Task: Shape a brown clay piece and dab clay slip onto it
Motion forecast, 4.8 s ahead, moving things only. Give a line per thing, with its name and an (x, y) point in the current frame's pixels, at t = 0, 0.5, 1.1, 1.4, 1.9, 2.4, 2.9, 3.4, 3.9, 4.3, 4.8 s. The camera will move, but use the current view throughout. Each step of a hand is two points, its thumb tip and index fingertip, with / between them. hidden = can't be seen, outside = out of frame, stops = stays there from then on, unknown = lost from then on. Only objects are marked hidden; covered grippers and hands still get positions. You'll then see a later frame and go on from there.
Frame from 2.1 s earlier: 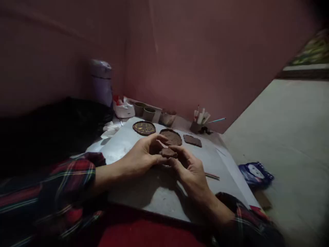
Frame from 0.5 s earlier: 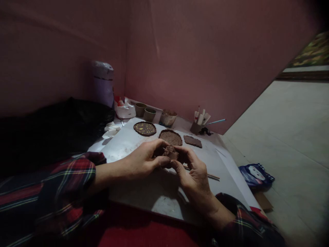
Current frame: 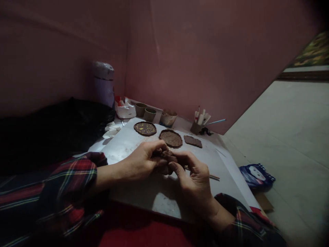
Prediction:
brown clay lump: (168, 160) (171, 156) (171, 154) (170, 155) (169, 159) (169, 155) (170, 153) (168, 159) (168, 153) (168, 154) (169, 151)
left hand: (171, 160)/(171, 160) (175, 154)/(181, 149) (172, 151)/(171, 147) (174, 154)/(171, 149) (171, 158)/(168, 158) (173, 157)/(178, 148) (171, 149)/(170, 149) (166, 154)/(166, 155) (171, 155)/(173, 151) (172, 159)/(174, 150) (171, 150)/(170, 145)
right hand: (171, 162)/(169, 156) (180, 153)/(179, 142) (173, 156)/(172, 147) (169, 158)/(171, 147) (170, 162)/(169, 152) (176, 155)/(171, 144) (169, 157)/(170, 149) (169, 160)/(168, 155) (173, 154)/(170, 147) (174, 156)/(172, 149) (168, 157)/(168, 150)

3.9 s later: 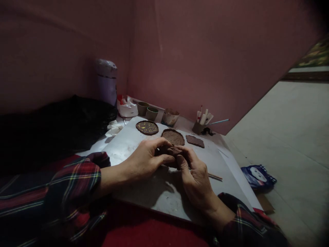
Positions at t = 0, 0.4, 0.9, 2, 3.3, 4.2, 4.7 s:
left hand: (175, 157)/(177, 152) (177, 160)/(179, 152) (176, 152)/(175, 146) (172, 154)/(175, 154) (175, 157)/(178, 150) (173, 155)/(177, 151) (176, 162)/(183, 152)
right hand: (178, 156)/(174, 148) (178, 158)/(176, 150) (172, 159)/(173, 151) (175, 160)/(171, 154) (175, 158)/(172, 152) (175, 159)/(172, 152) (179, 159)/(176, 150)

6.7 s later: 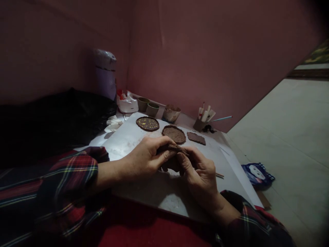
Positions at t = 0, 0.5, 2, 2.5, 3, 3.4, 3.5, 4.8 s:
left hand: (175, 154)/(180, 151) (173, 154)/(179, 153) (173, 158)/(178, 154) (169, 162)/(176, 161) (172, 160)/(176, 160) (169, 164)/(172, 166) (170, 165)/(170, 167) (169, 164)/(179, 165)
right hand: (179, 156)/(175, 152) (178, 156)/(174, 152) (178, 157)/(174, 148) (176, 158)/(175, 147) (178, 157)/(176, 150) (175, 160)/(173, 149) stops

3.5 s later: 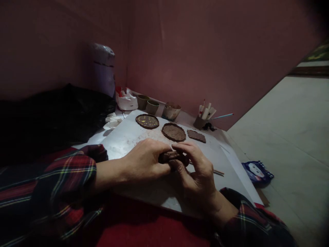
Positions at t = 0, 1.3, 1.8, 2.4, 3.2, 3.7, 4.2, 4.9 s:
left hand: (170, 164)/(170, 166) (169, 163)/(180, 164) (170, 162)/(175, 163) stops

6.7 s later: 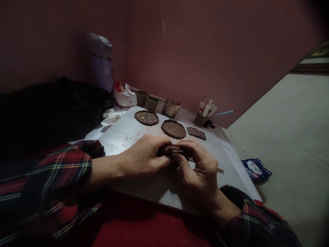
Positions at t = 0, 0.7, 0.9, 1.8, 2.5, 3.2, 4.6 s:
brown clay lump: (173, 153) (174, 152) (174, 152) (174, 146) (176, 145) (174, 143) (173, 146)
left hand: (171, 156)/(172, 158) (173, 158)/(178, 154) (172, 154)/(176, 156) (175, 137)/(174, 137) (185, 161)/(184, 140) (184, 150)/(182, 142) (181, 143)/(180, 142)
right hand: (176, 154)/(175, 148) (178, 152)/(178, 147) (178, 152)/(178, 146) (170, 160)/(187, 127) (175, 156)/(184, 133) (175, 155)/(181, 136) (172, 154)/(177, 141)

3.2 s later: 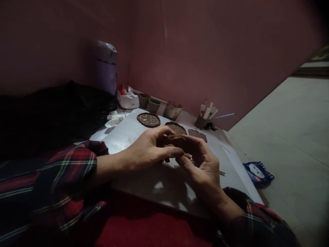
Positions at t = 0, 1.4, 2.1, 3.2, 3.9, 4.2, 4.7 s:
brown clay lump: (175, 144) (174, 146) (171, 149) (172, 148) (169, 148) (174, 147) (173, 148)
left hand: (184, 150)/(183, 143) (182, 144)/(181, 142) (176, 147)/(177, 145) (180, 148)/(182, 142) (179, 151)/(181, 147) (183, 143)/(180, 137) (180, 143)/(181, 144)
right hand: (175, 155)/(182, 137) (173, 155)/(178, 142) (170, 158)/(173, 146) (175, 155)/(179, 140) (175, 154)/(174, 147) (180, 153)/(181, 143) (174, 155)/(177, 142)

